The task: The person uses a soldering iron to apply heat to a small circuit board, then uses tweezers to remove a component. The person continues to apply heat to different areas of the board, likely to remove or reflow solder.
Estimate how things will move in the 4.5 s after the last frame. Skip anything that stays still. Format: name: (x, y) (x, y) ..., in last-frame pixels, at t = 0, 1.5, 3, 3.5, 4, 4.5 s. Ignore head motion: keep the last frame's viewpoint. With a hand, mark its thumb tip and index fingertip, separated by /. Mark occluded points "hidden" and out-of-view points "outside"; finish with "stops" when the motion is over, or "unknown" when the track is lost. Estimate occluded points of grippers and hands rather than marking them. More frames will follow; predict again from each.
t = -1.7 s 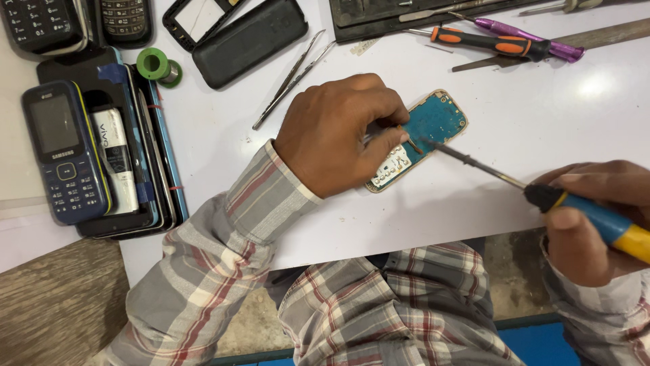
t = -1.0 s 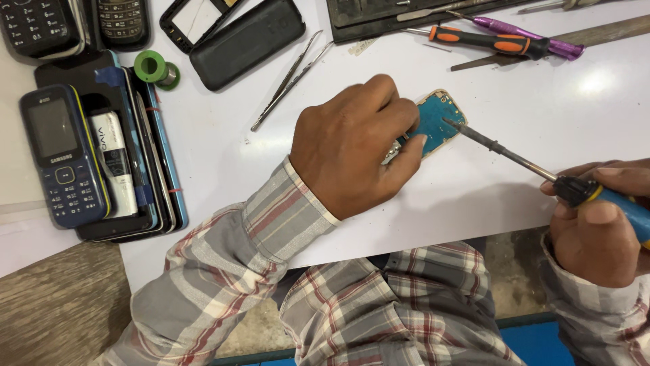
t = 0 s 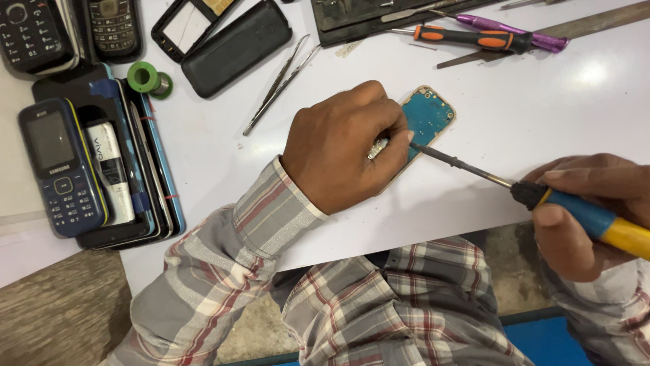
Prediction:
blue and yellow soldering iron: (530, 194) (580, 114) (533, 145) (527, 150) stops
teal phone circuit board: (410, 134) (395, 119) (408, 127) stops
left hand: (405, 137)/(392, 137) (381, 141)/(385, 105) (393, 136)/(389, 128) (395, 133)/(388, 126) (397, 132)/(387, 125) (387, 137)/(386, 126)
right hand: (541, 192)/(558, 181) (578, 121)/(596, 99) (547, 145)/(556, 119) (542, 149)/(555, 118) (542, 152)/(555, 123) (538, 153)/(552, 124)

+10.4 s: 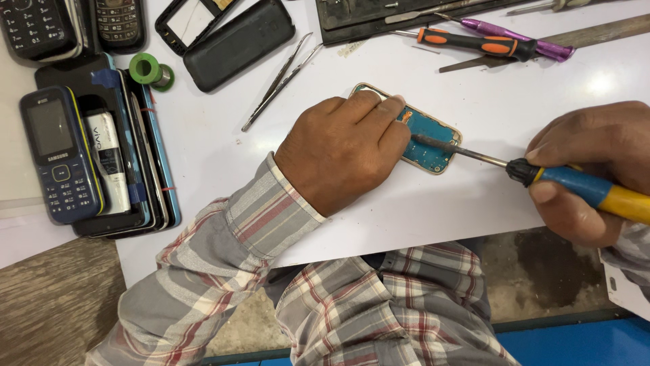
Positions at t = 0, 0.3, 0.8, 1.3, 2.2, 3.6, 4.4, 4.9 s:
left hand: (393, 127)/(387, 128) (392, 128)/(386, 127) (394, 130)/(386, 128) (391, 131)/(386, 128) (388, 133)/(387, 128) (387, 145)/(374, 144) (388, 145)/(375, 141) (383, 142)/(385, 129)

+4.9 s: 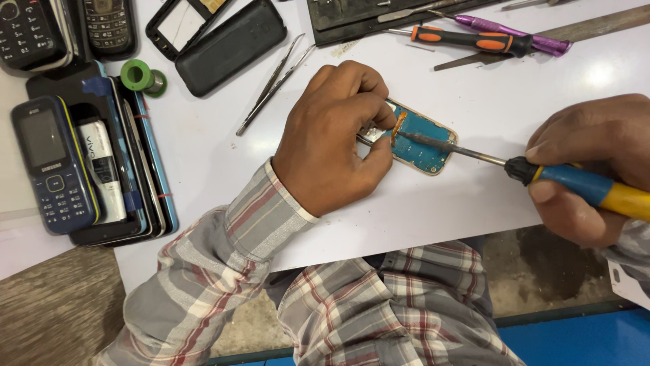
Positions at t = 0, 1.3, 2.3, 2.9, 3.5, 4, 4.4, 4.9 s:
blue and yellow soldering iron: (521, 170) (517, 168) (546, 171) (537, 180) (528, 184) (519, 186) stops
left hand: (380, 140)/(382, 128) (384, 132)/(386, 104) (412, 151)/(394, 114) (395, 147)/(391, 128) (389, 150)/(384, 148) (386, 151)/(379, 147) stops
right hand: (536, 181)/(546, 149) (529, 169)/(542, 143) (562, 187)/(569, 157) (551, 187)/(561, 163) (539, 195)/(550, 163) (527, 191)/(543, 163) stops

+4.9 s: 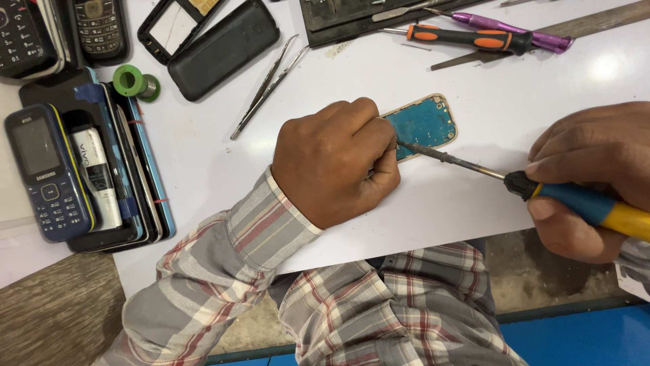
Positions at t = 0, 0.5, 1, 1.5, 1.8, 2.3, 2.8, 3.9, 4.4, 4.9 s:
blue and yellow soldering iron: (521, 184) (519, 185) (519, 185) (521, 183) (518, 182) (516, 183) (517, 183) (529, 179) (561, 162) hidden
left hand: (386, 147)/(377, 147) (389, 151)/(377, 147) (391, 144)/(380, 147) (389, 144)/(377, 146) (388, 146)/(377, 148) (387, 145)/(375, 147) (387, 143)/(375, 148) (381, 149)/(382, 139) (381, 142)/(388, 108) (358, 135)/(399, 71)
right hand: (532, 194)/(545, 165) (530, 196)/(539, 166) (529, 196)/(540, 166) (529, 194)/(544, 165) (528, 191)/(543, 162) (527, 190)/(539, 164) (525, 188)/(539, 163) (537, 191)/(552, 161) (573, 171)/(577, 138) unknown

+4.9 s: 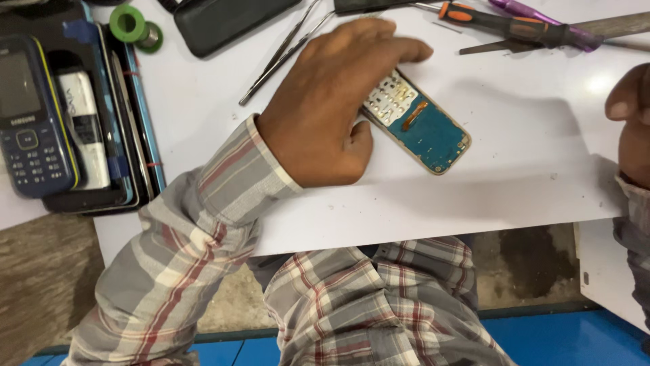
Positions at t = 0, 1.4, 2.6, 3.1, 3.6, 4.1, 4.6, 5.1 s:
teal phone circuit board: (413, 117) (470, 121) (490, 106) (490, 107) (490, 108) stops
left hand: (366, 121)/(420, 56) (454, 172)/(489, 71) (462, 103)/(452, 101) (453, 107)/(443, 107) (452, 111)/(445, 108) (453, 117)/(451, 110) (456, 117)/(448, 117) (458, 121)/(444, 117)

